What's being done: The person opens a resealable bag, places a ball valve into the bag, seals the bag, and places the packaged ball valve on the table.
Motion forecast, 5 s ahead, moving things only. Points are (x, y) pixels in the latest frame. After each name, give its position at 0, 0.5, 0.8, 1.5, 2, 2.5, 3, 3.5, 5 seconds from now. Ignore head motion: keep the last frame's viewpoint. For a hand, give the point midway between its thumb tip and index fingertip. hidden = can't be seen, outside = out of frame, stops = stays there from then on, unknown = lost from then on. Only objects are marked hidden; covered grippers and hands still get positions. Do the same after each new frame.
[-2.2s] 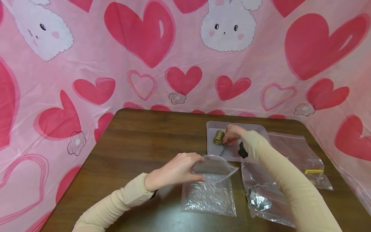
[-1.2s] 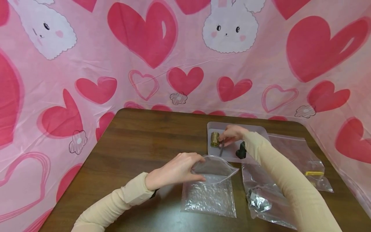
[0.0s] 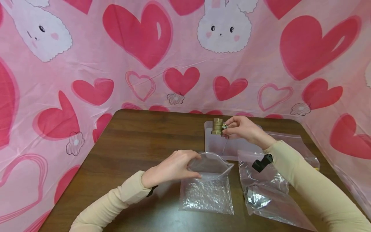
brass ball valve with dark lever: (219, 128) (217, 129) (213, 137) (206, 159) (203, 167) (201, 175) (200, 174) (204, 179) (201, 184)
clear resealable plastic bag: (207, 184) (207, 184) (206, 183) (204, 184) (205, 188) (205, 190) (205, 190) (206, 189) (208, 175)
left hand: (201, 170) (202, 170) (202, 168) (200, 166) (202, 168) (201, 170) (200, 169) (200, 168) (190, 156)
right hand: (225, 129) (224, 131) (220, 139) (213, 159) (212, 168) (205, 172) (204, 175) (218, 173) (239, 160)

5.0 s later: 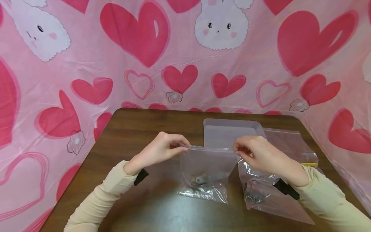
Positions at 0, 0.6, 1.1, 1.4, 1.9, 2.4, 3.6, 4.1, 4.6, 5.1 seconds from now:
left hand: (189, 152) (187, 147) (187, 146) (187, 145) (189, 146) (195, 149) (203, 150) (206, 149) stops
right hand: (237, 155) (242, 152) (244, 151) (247, 151) (247, 152) (243, 154) (230, 152) (225, 152) (218, 152) (216, 152)

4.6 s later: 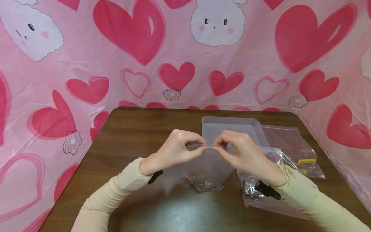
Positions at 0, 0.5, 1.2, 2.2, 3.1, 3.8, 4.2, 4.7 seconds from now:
brass ball valve with dark lever: (197, 180) (197, 180) (197, 181) (196, 181) (196, 180) (181, 174) (179, 171) (179, 169)
clear resealable plastic bag: (205, 167) (205, 167) (205, 166) (204, 165) (203, 162) (182, 150) (181, 146) (181, 146)
left hand: (205, 150) (205, 150) (191, 152) (180, 150) (180, 141) (159, 125) (157, 117) (162, 118)
right hand: (215, 150) (213, 151) (224, 151) (243, 152) (220, 172) (201, 168) (199, 165) (198, 166)

